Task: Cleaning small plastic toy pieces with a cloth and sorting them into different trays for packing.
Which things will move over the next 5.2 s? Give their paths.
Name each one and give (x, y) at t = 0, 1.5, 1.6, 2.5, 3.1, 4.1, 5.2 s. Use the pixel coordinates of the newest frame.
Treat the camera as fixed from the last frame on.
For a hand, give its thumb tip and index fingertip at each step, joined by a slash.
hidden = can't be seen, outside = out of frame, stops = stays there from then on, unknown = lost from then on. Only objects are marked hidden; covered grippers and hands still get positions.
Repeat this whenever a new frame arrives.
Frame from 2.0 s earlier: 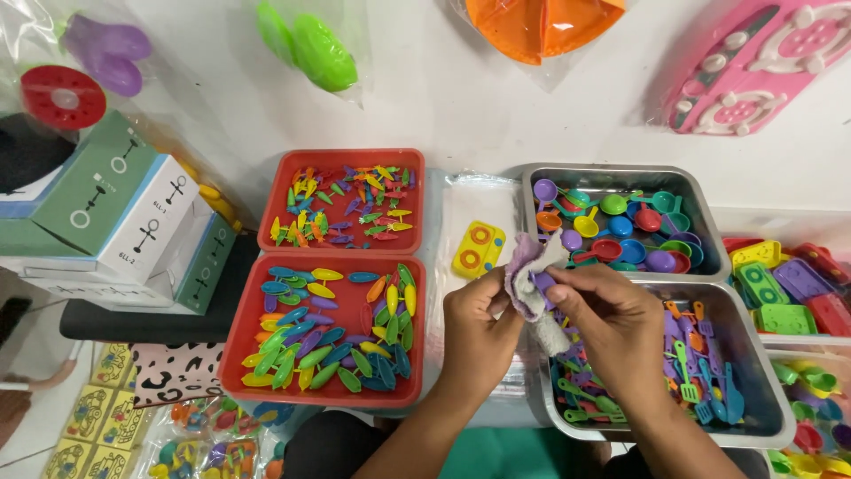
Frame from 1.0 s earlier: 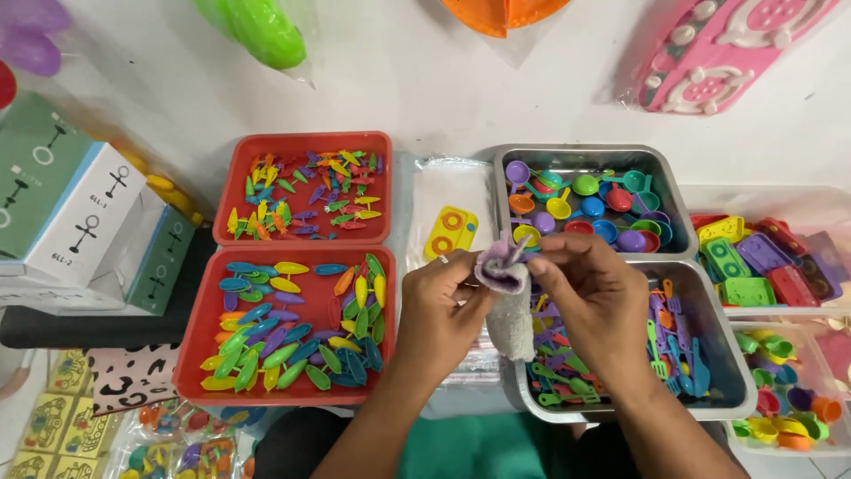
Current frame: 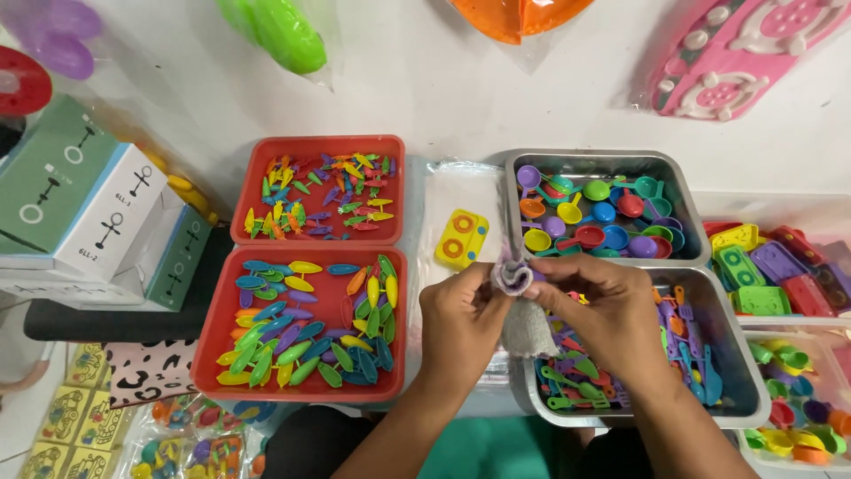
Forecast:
grey and purple cloth: (521, 303) (519, 290) (525, 299) (525, 303) (517, 290) (419, 240) (353, 241)
small purple toy pot: hidden (545, 268) (546, 272) hidden hidden (584, 239) (472, 211)
left hand: (517, 278)/(517, 268) (523, 285)/(523, 261) (525, 288)/(523, 265) (522, 292)/(514, 267) (510, 278)/(515, 263) (376, 244)/(405, 220) (331, 217)/(338, 217)
right hand: (527, 291)/(535, 267) (533, 281)/(538, 257) (530, 286)/(538, 260) (539, 285)/(543, 273) (524, 287)/(529, 266) (591, 241)/(588, 221) (587, 178)/(564, 207)

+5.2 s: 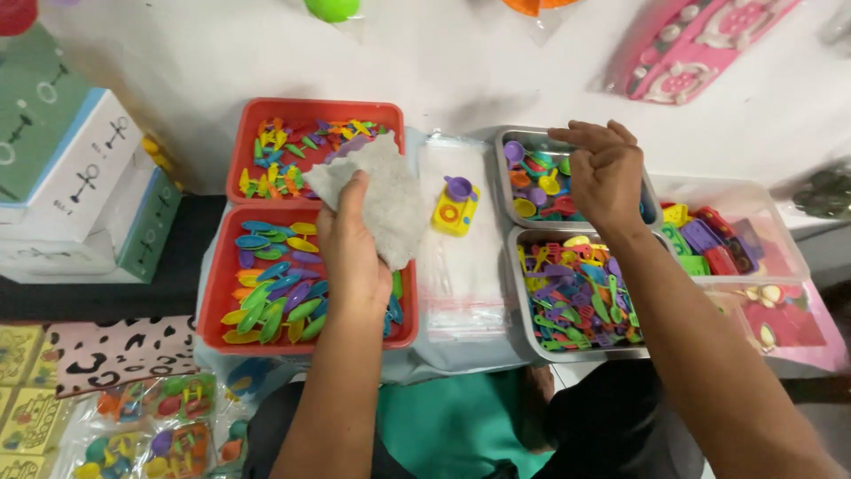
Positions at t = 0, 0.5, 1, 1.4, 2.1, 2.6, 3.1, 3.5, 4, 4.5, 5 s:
grey and purple cloth: (379, 193) (419, 189) (445, 197) (463, 203) (468, 206) (469, 206) (507, 234) (517, 251) (541, 249) stops
yellow toy utensil set: hidden hidden hidden hidden hidden (629, 263) (609, 260) (546, 247) (571, 246) (578, 252) (569, 248)
red toy utensil set: hidden hidden (565, 251) (602, 232) (591, 245) (591, 245) (591, 245) hidden hidden hidden hidden
left hand: (366, 165)/(360, 171) (402, 156)/(401, 164) (435, 167)/(429, 173) (453, 166)/(448, 175) (466, 169)/(454, 181) (464, 167)/(452, 177) (511, 186)/(485, 221) (506, 227)/(520, 238) (544, 251)/(540, 243) (542, 249)/(538, 249) (545, 231)/(532, 241)
right hand: (581, 152)/(559, 177) (618, 234)/(612, 225) (585, 257)/(586, 252) (614, 244)/(612, 238) (630, 260)/(627, 247) (653, 268)/(650, 262) (625, 261)/(622, 243) (553, 243)/(548, 222) (561, 232)/(563, 211) (553, 239)/(550, 219) (559, 235)/(547, 217)

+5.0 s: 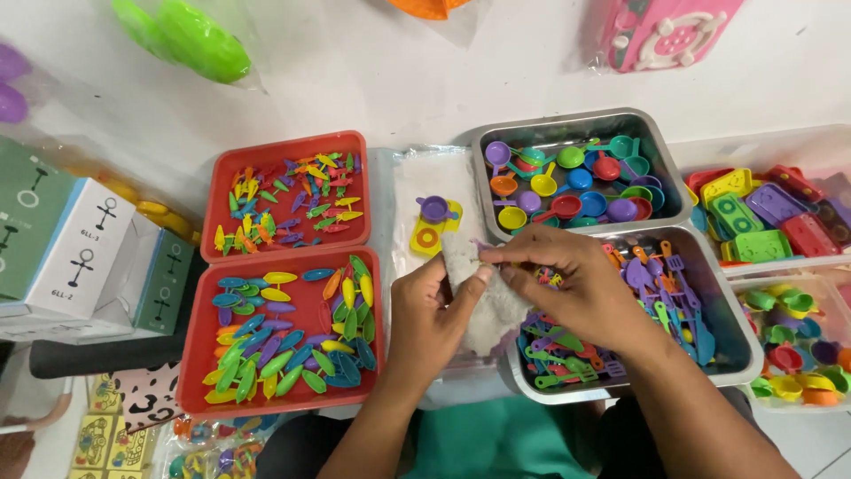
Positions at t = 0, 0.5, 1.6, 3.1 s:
yellow toy utensil set: (525, 285) (518, 279) (498, 232) (491, 224)
left hand: (484, 276)/(477, 284) (466, 260)/(467, 281) (486, 268)/(482, 263) (474, 267)/(479, 252)
right hand: (507, 274)/(487, 257) (521, 268)/(518, 220) (507, 258)/(518, 240) (507, 257)/(506, 240)

